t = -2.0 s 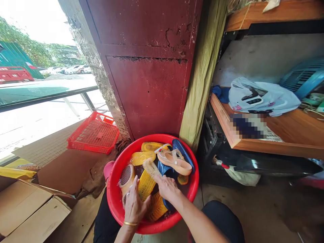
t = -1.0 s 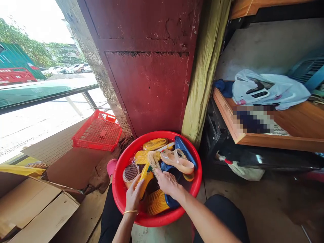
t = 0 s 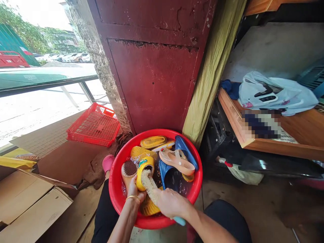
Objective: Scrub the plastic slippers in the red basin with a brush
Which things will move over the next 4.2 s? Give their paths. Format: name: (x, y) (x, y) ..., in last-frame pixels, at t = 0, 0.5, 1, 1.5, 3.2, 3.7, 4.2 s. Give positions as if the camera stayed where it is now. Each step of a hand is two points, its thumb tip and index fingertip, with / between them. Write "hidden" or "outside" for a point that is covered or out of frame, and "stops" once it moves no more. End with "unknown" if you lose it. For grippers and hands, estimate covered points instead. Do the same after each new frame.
scrub brush with light blue handle: (151, 187) (155, 185) (156, 176) (163, 151) hidden (158, 194) (176, 162)
yellow slipper with green cartoon: (145, 173) (148, 174) (143, 174) (150, 174) (151, 167) (139, 170) (152, 153)
left hand: (141, 176)/(145, 172) (143, 175)/(146, 173) (141, 175)/(144, 172) (148, 180)/(150, 176) (150, 177)/(147, 170) (136, 170)/(137, 167) (156, 163)/(147, 153)
right hand: (160, 206)/(154, 201) (155, 191)/(152, 192) (165, 196)/(157, 184) (165, 167)/(162, 158) unknown

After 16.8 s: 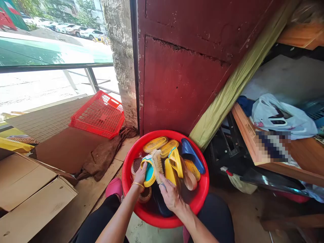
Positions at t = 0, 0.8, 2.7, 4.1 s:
scrub brush with light blue handle: (158, 165) (170, 154) (161, 185) hidden
yellow slipper with teal insole: (149, 171) hidden (154, 165) (160, 162)
right hand: (162, 184)/(159, 172) (169, 171)/(166, 161) (167, 201)/(161, 190) unknown

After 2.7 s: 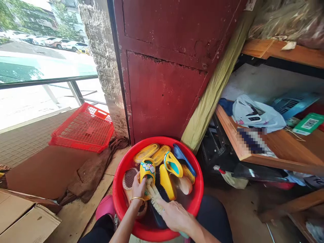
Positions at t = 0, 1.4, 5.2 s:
scrub brush with light blue handle: (155, 196) hidden (148, 179)
yellow slipper with teal insole: (147, 175) (153, 171) (169, 181)

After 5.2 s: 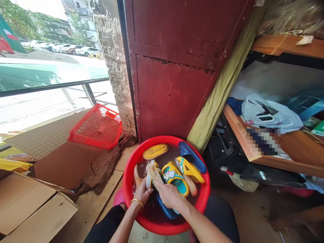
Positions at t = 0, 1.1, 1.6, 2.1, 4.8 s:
scrub brush with light blue handle: (155, 175) (159, 182) (159, 197) (153, 180) (171, 148)
yellow and navy cartoon slipper: hidden hidden (150, 175) (151, 178) (186, 175)
right hand: (162, 193)/(156, 183) (157, 183)/(154, 182) (168, 213)/(158, 202) (166, 202)/(158, 188) (165, 165)/(169, 156)

